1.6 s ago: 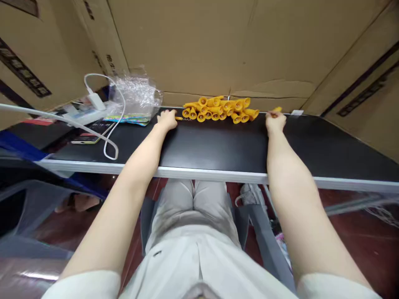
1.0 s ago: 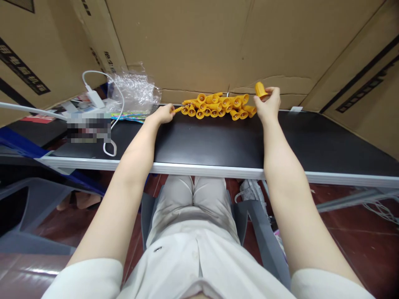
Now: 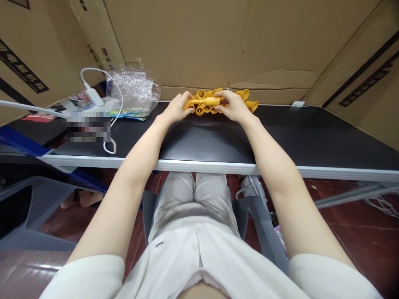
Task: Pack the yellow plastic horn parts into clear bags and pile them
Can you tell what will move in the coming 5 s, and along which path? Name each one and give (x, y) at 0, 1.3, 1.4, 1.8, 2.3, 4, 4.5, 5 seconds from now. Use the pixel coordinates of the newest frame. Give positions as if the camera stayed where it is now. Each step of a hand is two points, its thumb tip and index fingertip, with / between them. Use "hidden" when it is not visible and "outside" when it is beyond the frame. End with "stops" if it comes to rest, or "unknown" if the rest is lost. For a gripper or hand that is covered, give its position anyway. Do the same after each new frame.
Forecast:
pile of yellow horn parts: (219, 102) (219, 102) (219, 102) (219, 102) (219, 102) (213, 102) (220, 102) (235, 104)
left hand: (190, 110)/(192, 100) (190, 106)/(194, 93) stops
right hand: (207, 109)/(211, 97) (217, 87)/(218, 101) (218, 85)/(218, 102) (220, 81)/(216, 97) (210, 97)/(214, 93) (229, 105)/(229, 88) (234, 105)/(240, 97) (249, 108)/(255, 100)

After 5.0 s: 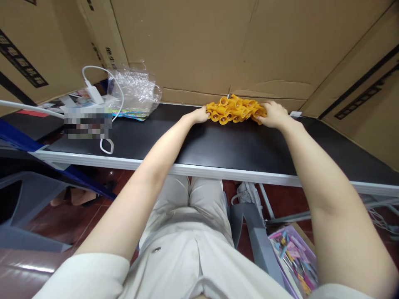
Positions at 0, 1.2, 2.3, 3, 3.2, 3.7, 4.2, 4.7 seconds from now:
pile of yellow horn parts: (235, 110) (234, 110) (243, 113) stops
clear bag with colored header: hidden (136, 81) (182, 115) (173, 116) (171, 115) (180, 113) (185, 115) (190, 116)
yellow T-shaped plastic part: hidden hidden (219, 98) (213, 104) (210, 105) (205, 112) (196, 115) (191, 118)
left hand: (212, 117)/(213, 109) (149, 95)/(152, 92) (163, 122)/(174, 121) (202, 124)/(198, 124) (195, 123)/(194, 122) (200, 111)/(201, 111) unknown
right hand: (248, 115)/(254, 107) (235, 107)/(238, 93) (224, 100)/(226, 99) (220, 106)/(222, 102) (218, 107)/(220, 102) (205, 116)/(208, 110) (201, 120)/(206, 114) (197, 122)/(202, 115)

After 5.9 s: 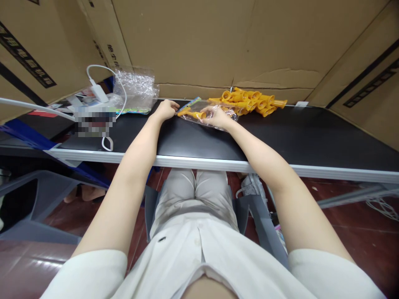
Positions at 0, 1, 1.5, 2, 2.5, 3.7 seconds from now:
yellow T-shaped plastic part: (190, 114) (184, 116) stops
right hand: (200, 121)/(199, 115) (218, 103)/(213, 103) (217, 109)/(212, 109) (220, 114)/(224, 105) (228, 102)/(231, 101) (231, 101)/(231, 93)

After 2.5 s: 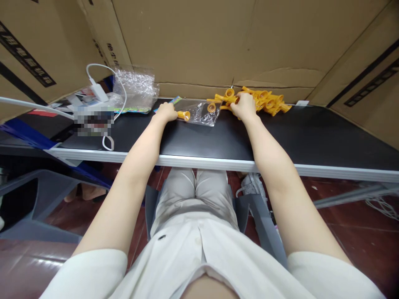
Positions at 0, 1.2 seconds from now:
right hand: (229, 101)/(231, 100) (231, 101)/(232, 92)

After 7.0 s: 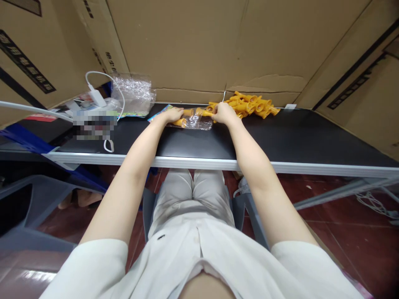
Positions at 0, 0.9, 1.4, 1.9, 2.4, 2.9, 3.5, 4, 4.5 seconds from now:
yellow plastic horn part: (205, 113) (199, 112) (194, 116) (193, 117) hidden hidden hidden hidden hidden
yellow plastic horn bell: hidden hidden hidden hidden hidden hidden hidden (217, 104) (224, 88)
left hand: (182, 111)/(183, 110) (178, 108)/(179, 110) (174, 107)/(174, 111) (176, 109)/(176, 105) (179, 112)/(178, 107) (175, 111)/(174, 106) (175, 112)/(174, 106) (175, 111)/(174, 106) (173, 107)/(174, 105)
right hand: (212, 118)/(211, 115) (208, 116)/(206, 113) (199, 119)/(196, 114) (201, 121)/(196, 116) (216, 112)/(211, 103) (211, 117)/(207, 109) (209, 117)/(204, 110) (211, 105)/(213, 96) (215, 93)/(218, 83)

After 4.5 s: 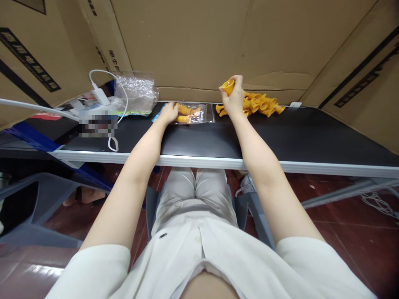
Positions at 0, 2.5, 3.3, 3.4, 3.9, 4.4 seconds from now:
yellow plastic horn part: hidden hidden (226, 101) (223, 102) (209, 111) (200, 113)
left hand: (176, 106)/(177, 104) (179, 103)/(181, 106) (179, 102)/(181, 106) (179, 102)/(180, 106) (181, 101)/(182, 105) (184, 98)/(182, 104)
right hand: (219, 91)/(222, 81) (227, 115)/(227, 109) (224, 89)/(224, 88) (224, 89)/(224, 88) (209, 104)/(210, 103) (205, 111)/(203, 107)

